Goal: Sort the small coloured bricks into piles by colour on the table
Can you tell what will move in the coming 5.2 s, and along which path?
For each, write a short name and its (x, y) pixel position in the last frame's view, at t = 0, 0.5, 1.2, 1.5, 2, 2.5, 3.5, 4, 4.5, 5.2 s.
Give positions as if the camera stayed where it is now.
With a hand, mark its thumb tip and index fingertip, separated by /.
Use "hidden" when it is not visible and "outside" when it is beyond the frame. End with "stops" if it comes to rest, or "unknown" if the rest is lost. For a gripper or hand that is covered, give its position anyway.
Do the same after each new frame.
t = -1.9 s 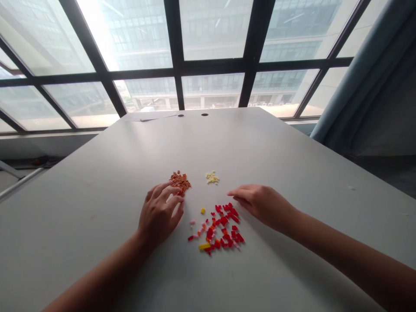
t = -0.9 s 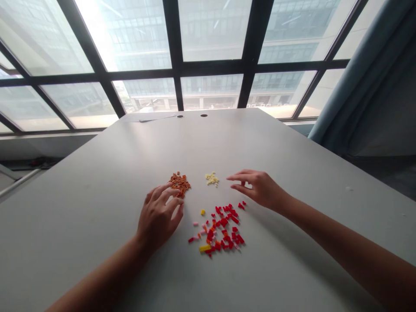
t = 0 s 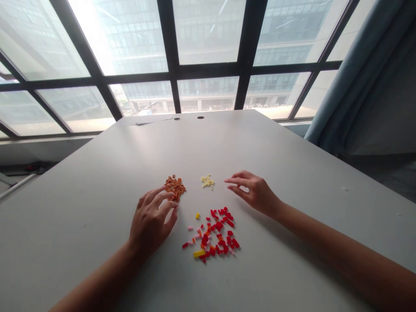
small bunch of red bricks: (234, 191) (233, 178) (233, 178) hidden hidden hidden hidden hidden hidden hidden
bunch of red bricks: (225, 214) (223, 210) (228, 197) (236, 186) (233, 183) (232, 181) (232, 181) (232, 181) (232, 181) hidden
right hand: (229, 187)/(224, 183) (227, 214)/(217, 214) (233, 198)/(224, 198) (236, 182)/(231, 181) (236, 180)/(232, 180) (226, 193)/(218, 194) (231, 222)/(219, 217) (237, 226)/(221, 218) (241, 197)/(230, 191) (228, 188)/(222, 178)

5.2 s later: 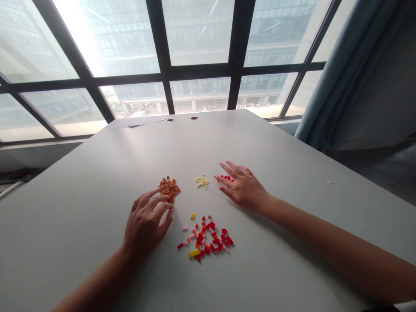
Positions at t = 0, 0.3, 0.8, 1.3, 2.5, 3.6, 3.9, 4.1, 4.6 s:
bunch of red bricks: (211, 225) (211, 225) (218, 218) (229, 194) (233, 189) stops
right hand: (223, 187)/(218, 178) (223, 192)/(218, 188) (221, 217)/(217, 218) (230, 227)/(223, 225) (230, 199)/(223, 190) (216, 230)/(208, 230) (222, 224)/(216, 225) (217, 237)/(211, 236) (223, 232)/(215, 232)

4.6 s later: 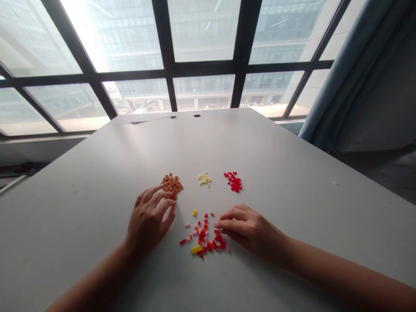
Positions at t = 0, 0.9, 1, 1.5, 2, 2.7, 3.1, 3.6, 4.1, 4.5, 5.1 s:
small red brick: (183, 242) (188, 223) (191, 222) (204, 229) (237, 184) hidden hidden hidden hidden hidden hidden
left hand: (172, 205)/(175, 205) (187, 220)/(185, 224) (189, 220)/(188, 222) (200, 229)/(200, 228) (194, 217)/(196, 217) (206, 208)/(206, 207) (213, 211)/(208, 212) (203, 210)/(205, 209) (198, 212)/(199, 213) (187, 197)/(187, 200) (186, 196)/(186, 200)
right hand: (225, 229)/(216, 230) (234, 194)/(230, 195) (227, 202)/(224, 204) (208, 229)/(207, 229) (238, 183)/(238, 185) (220, 205)/(220, 205) (216, 214)/(217, 213) (230, 189)/(228, 191) (215, 210)/(213, 210) (225, 209)/(226, 212) (223, 219)/(215, 221)

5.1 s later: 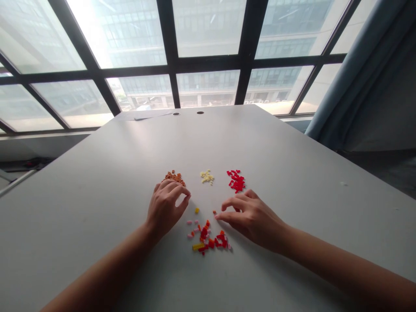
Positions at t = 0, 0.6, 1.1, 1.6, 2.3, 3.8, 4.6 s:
bunch of red bricks: (216, 242) (216, 242) (216, 242) (216, 242) (216, 242) (207, 247) (216, 243)
right hand: (224, 216)/(217, 218) (244, 207)/(239, 208) (242, 206)/(233, 203) (225, 244)/(222, 246) (231, 240)/(228, 242) (213, 258)/(204, 254) (226, 259)/(218, 257)

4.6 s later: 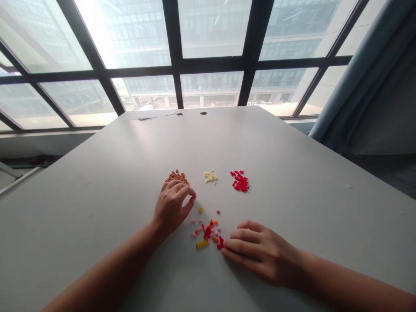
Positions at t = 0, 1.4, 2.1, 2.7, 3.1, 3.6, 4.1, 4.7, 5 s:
bunch of red bricks: (221, 243) (238, 184) (243, 186) stops
right hand: (231, 259)/(222, 256) (237, 189)/(233, 190) (233, 238)/(224, 237) (221, 212)/(221, 215) (211, 220)/(214, 223) (226, 196)/(228, 196) (231, 209)/(236, 209) (204, 234)/(204, 237) (206, 233)/(207, 237)

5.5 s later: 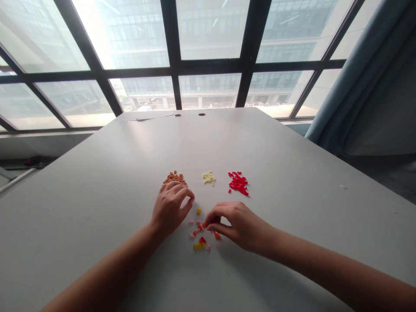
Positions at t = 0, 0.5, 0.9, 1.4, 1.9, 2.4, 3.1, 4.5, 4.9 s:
small red brick: (203, 240) (203, 240) (203, 240) (203, 240) (203, 240) (203, 240) (203, 240) (202, 239) (220, 198)
right hand: (208, 227)/(205, 230) (211, 220)/(209, 222) (214, 225)/(210, 227) (210, 228)/(211, 233) (240, 182)/(235, 180) (212, 233)/(212, 236) (236, 191)/(235, 192) (205, 240)/(201, 239) (222, 200)/(219, 200)

